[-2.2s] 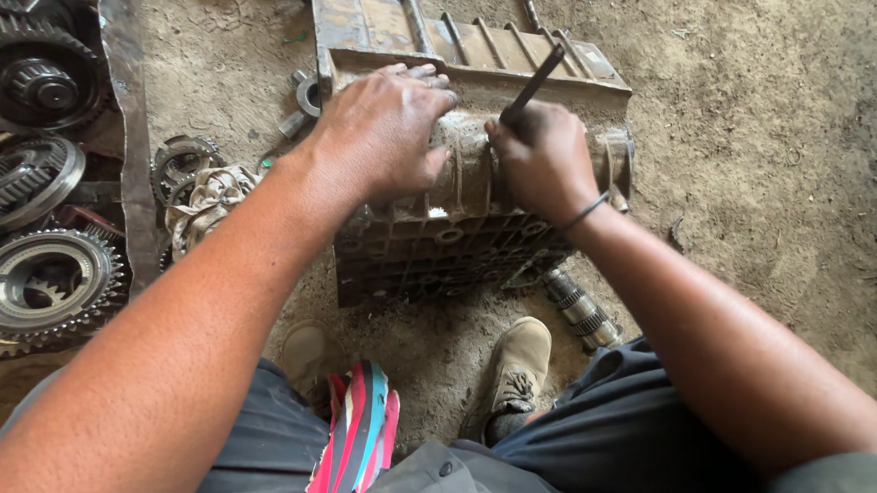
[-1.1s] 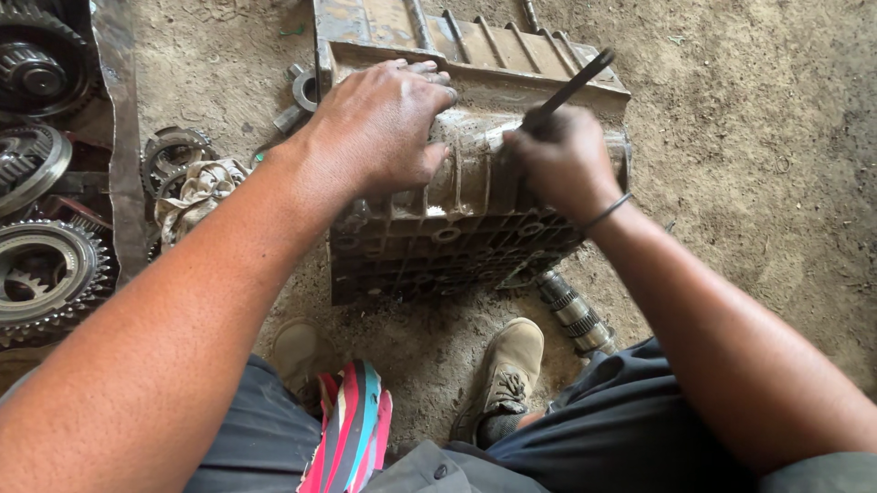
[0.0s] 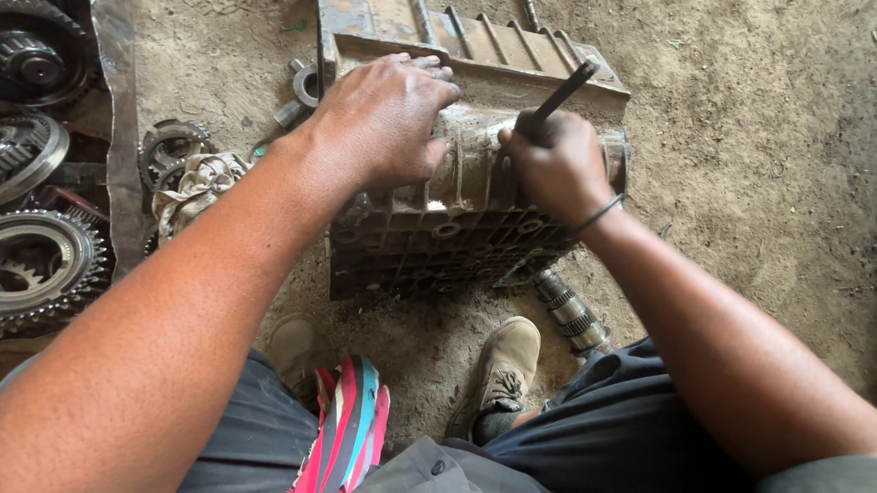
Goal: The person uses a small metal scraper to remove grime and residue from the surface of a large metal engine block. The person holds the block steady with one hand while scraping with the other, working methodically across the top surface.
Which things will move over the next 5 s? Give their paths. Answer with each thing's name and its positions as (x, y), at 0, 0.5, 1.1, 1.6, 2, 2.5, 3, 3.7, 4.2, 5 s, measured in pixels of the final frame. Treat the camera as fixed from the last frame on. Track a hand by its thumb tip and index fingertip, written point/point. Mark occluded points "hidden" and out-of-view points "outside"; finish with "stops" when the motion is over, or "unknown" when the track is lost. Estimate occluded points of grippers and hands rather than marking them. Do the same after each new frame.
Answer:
thin black metal scraper blade: (551, 104) (546, 100) (577, 140) (549, 163) (567, 151) (552, 155) (545, 176) (574, 153) (563, 153) (570, 155)
left hand: (435, 143)/(446, 90) (427, 148)/(438, 102) (432, 152)/(445, 101) (442, 150)/(446, 104) (447, 143)/(457, 91) (436, 149)/(438, 102) (433, 145)/(437, 112) (436, 149)/(437, 118) (433, 140)/(443, 102) (438, 145)/(437, 117)
right hand: (501, 142)/(503, 159) (503, 141)/(509, 159) (520, 145)/(507, 152) (508, 144)/(507, 153) (513, 159)/(502, 177) (504, 154)/(498, 176) (512, 154)/(509, 176) (520, 160)/(511, 162) (511, 160)/(503, 175) (521, 144)/(523, 162)

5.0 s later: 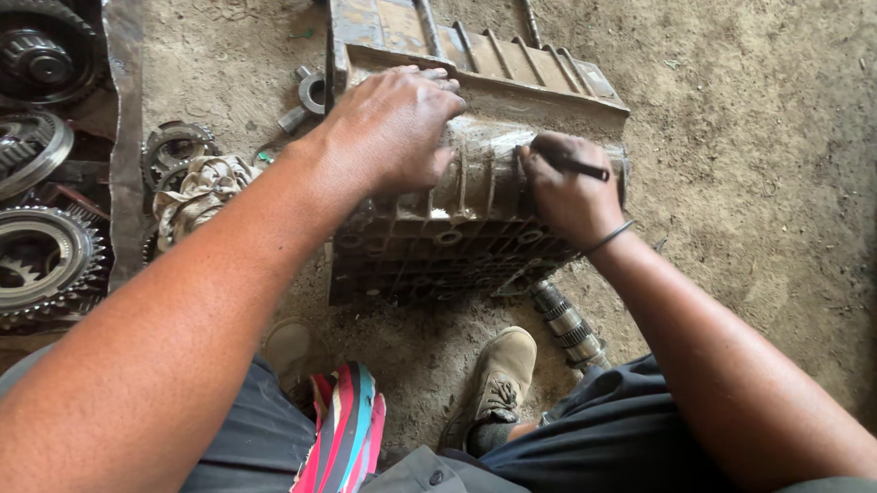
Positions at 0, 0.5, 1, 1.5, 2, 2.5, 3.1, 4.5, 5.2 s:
thin black metal scraper blade: (567, 164) (557, 175) (552, 175) (573, 161) (566, 154) (553, 161) (575, 142) (574, 150) (556, 160)
right hand: (520, 152)/(521, 170) (511, 155)/(518, 178) (513, 161)/(524, 183) (512, 166)/(508, 187) (513, 165)/(516, 157) (514, 163)/(503, 173) (517, 156)/(508, 164) (508, 161)/(506, 178) (501, 159)/(499, 163)

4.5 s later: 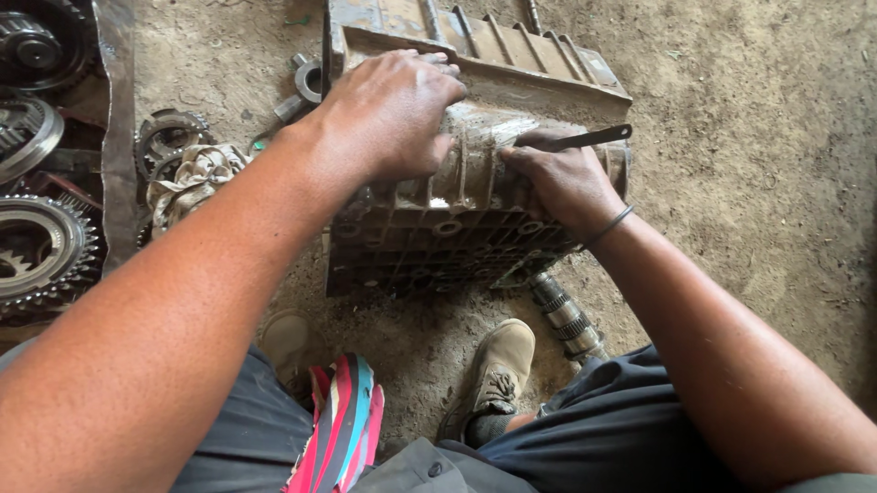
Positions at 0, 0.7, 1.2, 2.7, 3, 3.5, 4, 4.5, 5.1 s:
thin black metal scraper blade: (575, 141) (557, 150) (547, 169) (533, 207) (529, 192) (538, 182) (529, 192) (537, 213) (539, 195)
left hand: (439, 142)/(440, 103) (427, 130)/(435, 105) (419, 134)/(428, 119) (431, 151)/(437, 110) (427, 156)/(421, 123) (428, 165)/(434, 110) (432, 163)/(433, 113) stops
right hand: (508, 152)/(505, 170) (501, 150)/(498, 154) (499, 160)/(514, 165) (508, 180)/(512, 195) (504, 176)/(510, 194) (505, 172)/(511, 192) (508, 172)/(506, 186) (505, 206)/(506, 207) (510, 181)/(522, 191)

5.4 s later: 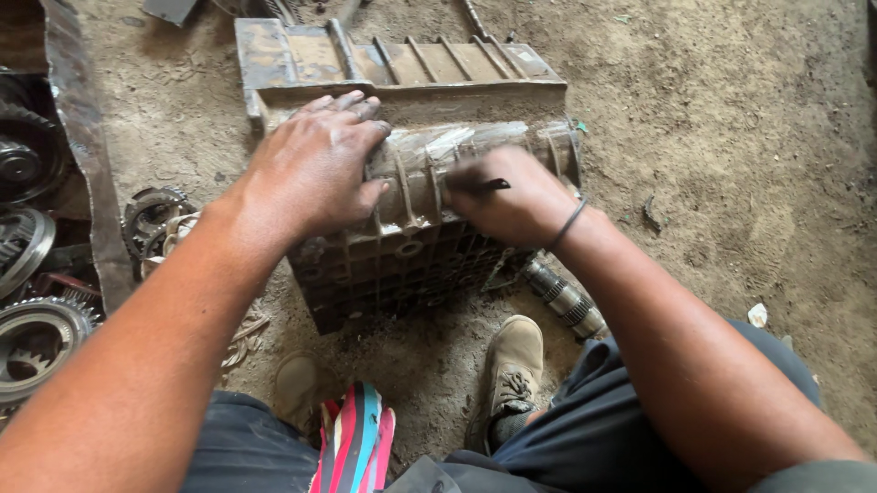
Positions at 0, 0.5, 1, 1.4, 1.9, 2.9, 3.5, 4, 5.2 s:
thin black metal scraper blade: (480, 188) (500, 160) (506, 194) (516, 197) (499, 192) (496, 186) (494, 175) (512, 165) (438, 143)
left hand: (377, 188)/(375, 135) (374, 186)/(368, 144) (375, 183)/(372, 136) (382, 184)/(377, 127) (377, 187)/(370, 139) (373, 184)/(366, 142) (384, 182)/(378, 130) (385, 182)/(380, 126) (387, 173)/(388, 115)
right hand: (452, 191)/(460, 209) (468, 189)/(462, 203) (462, 202)/(460, 220) (474, 182)/(471, 195) (443, 204)/(454, 214) (460, 200)/(460, 210) (468, 190)/(467, 192) (466, 173)/(478, 175) (472, 178)/(474, 182)

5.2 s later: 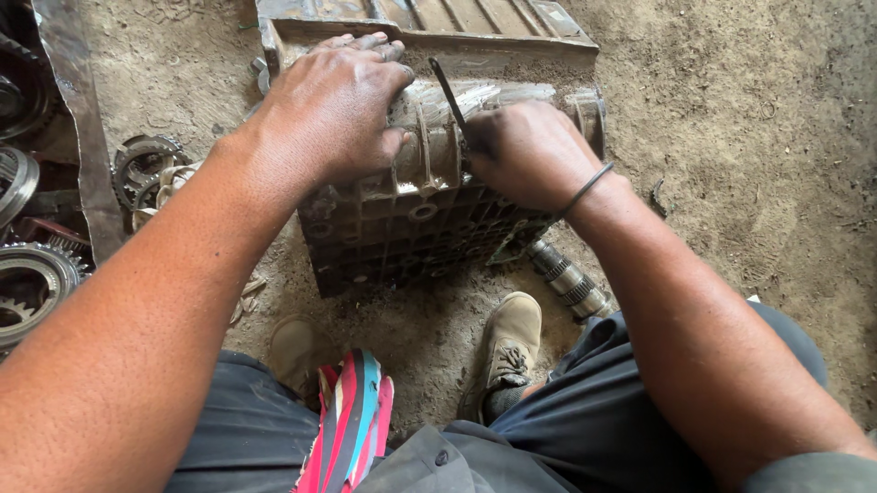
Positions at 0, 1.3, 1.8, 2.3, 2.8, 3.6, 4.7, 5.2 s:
thin black metal scraper blade: (452, 107) (479, 135) (493, 133) (485, 133) (497, 129) (494, 143) (540, 98) (526, 157)
left hand: (398, 133)/(402, 70) (400, 140)/(397, 80) (393, 125)/(393, 83) (391, 134)/(384, 104) (395, 132)/(390, 87) (389, 125)/(385, 92) (402, 125)/(396, 78) (395, 121)/(394, 80)
right hand: (485, 146)/(486, 150) (493, 155)/(492, 169) (494, 153)/(509, 172) (483, 157)/(494, 157) (481, 145)/(487, 144) (476, 166)/(478, 167) (490, 131)/(480, 132) (489, 151)/(492, 158)

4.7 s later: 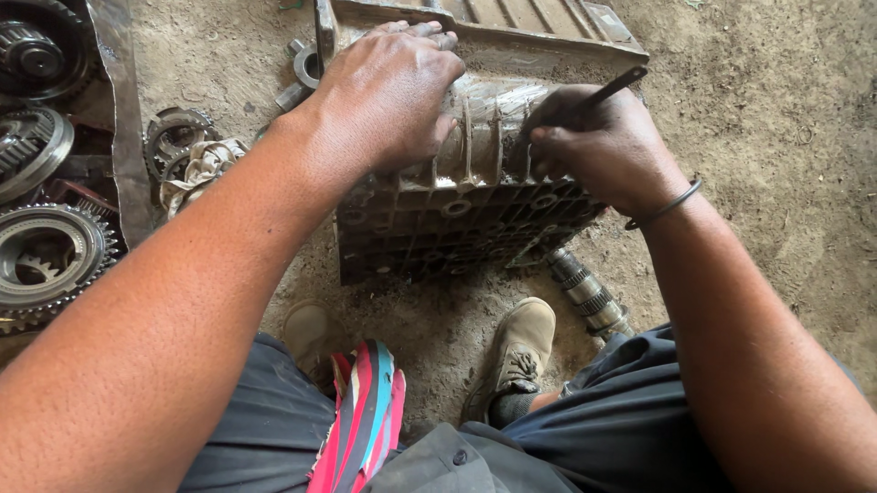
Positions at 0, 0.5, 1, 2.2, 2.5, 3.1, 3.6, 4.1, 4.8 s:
thin black metal scraper blade: (592, 101) (570, 160) (564, 164) (580, 143) (601, 130) (582, 112) (587, 127) (582, 131) (597, 114)
left hand: (447, 117)/(447, 70) (440, 113)/(444, 72) (444, 112)/(438, 84) (448, 117)/(446, 73) (444, 119)/(441, 78) (446, 116)/(444, 72) (452, 117)/(454, 67) (440, 114)/(434, 84) (433, 119)/(424, 87)
right hand: (537, 131)/(526, 131) (533, 151)/(535, 159) (538, 158)/(543, 169) (545, 132)/(551, 150) (548, 118)/(552, 127) (548, 102)/(550, 113) (543, 123)/(550, 134) (542, 119)/(548, 124) (557, 109)/(551, 120)

